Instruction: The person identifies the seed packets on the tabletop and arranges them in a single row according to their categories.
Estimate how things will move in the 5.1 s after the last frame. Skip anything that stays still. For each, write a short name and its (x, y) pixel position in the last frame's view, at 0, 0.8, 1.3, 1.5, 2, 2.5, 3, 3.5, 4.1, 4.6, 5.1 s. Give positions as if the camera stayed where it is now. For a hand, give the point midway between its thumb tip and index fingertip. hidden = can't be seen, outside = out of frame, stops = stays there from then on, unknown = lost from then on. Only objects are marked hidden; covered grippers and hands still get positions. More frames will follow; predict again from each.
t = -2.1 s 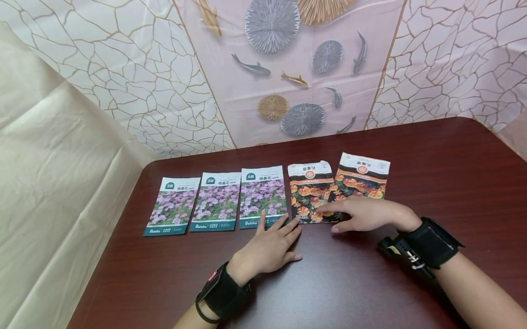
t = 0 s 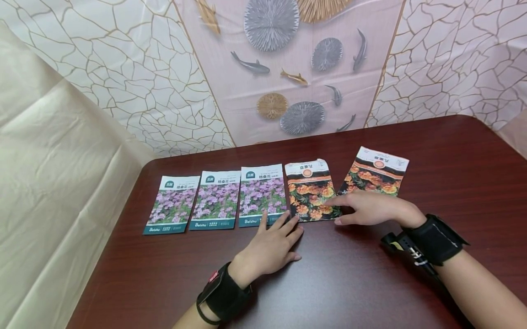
right hand: (333, 212) (333, 210) (346, 193) (353, 185) (371, 175) (385, 171) (387, 174) (384, 176) stops

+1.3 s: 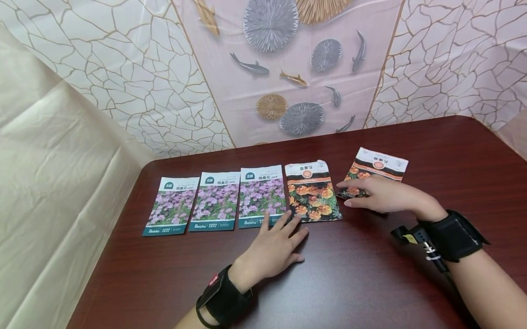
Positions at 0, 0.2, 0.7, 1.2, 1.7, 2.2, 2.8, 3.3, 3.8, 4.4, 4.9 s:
right hand: (345, 194) (353, 186) (370, 175) (385, 171) (387, 174) (383, 176) (384, 177) (383, 178) (382, 178) (383, 177) (389, 176)

